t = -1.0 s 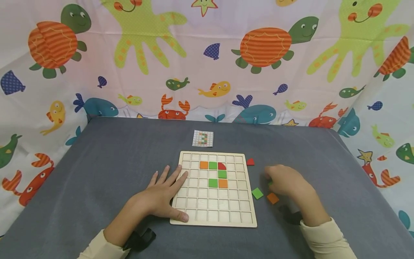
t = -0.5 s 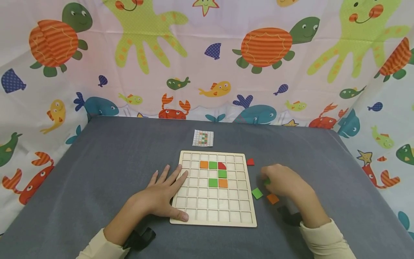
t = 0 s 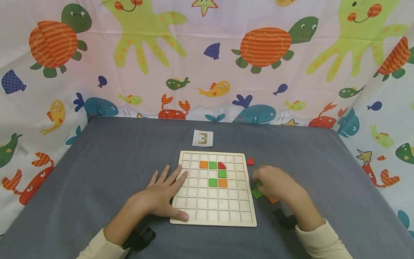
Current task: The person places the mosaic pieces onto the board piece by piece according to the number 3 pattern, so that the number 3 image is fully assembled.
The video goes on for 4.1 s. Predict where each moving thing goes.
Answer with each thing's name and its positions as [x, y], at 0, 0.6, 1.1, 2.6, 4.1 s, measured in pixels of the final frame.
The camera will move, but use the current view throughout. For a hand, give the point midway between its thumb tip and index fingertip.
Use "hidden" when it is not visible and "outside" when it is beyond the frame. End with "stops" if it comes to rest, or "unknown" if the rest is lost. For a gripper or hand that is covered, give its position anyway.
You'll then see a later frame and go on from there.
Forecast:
green square tile: [259, 184] [251, 185] [247, 189] [222, 194] [223, 193]
red quarter-circle tile: [250, 162] [250, 162] [250, 162] [250, 162] [254, 177]
right hand: [261, 186] [253, 187] [249, 191] [225, 196] [254, 177]

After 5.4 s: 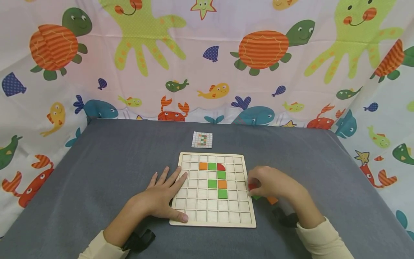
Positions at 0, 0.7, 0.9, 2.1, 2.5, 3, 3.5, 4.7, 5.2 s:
red quarter-circle tile: [252, 186] [233, 199] [231, 202] [221, 204] stops
green square tile: [257, 196] [257, 196] [257, 196] [257, 196] [257, 196] [257, 196] [256, 192] [241, 195] [224, 195]
right hand: [251, 191] [233, 204] [232, 206] [226, 214] [235, 221] [263, 200] [262, 194] [249, 197] [232, 198]

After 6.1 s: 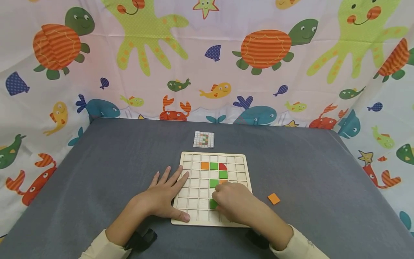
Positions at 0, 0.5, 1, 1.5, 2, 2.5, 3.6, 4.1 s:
orange square tile: [274, 199] [274, 199] [274, 199] [266, 196] [259, 194] [252, 191] [218, 199] [203, 204]
right hand: [221, 206] [233, 205] [269, 193] [268, 194] [265, 191] [252, 192] [220, 199] [207, 205]

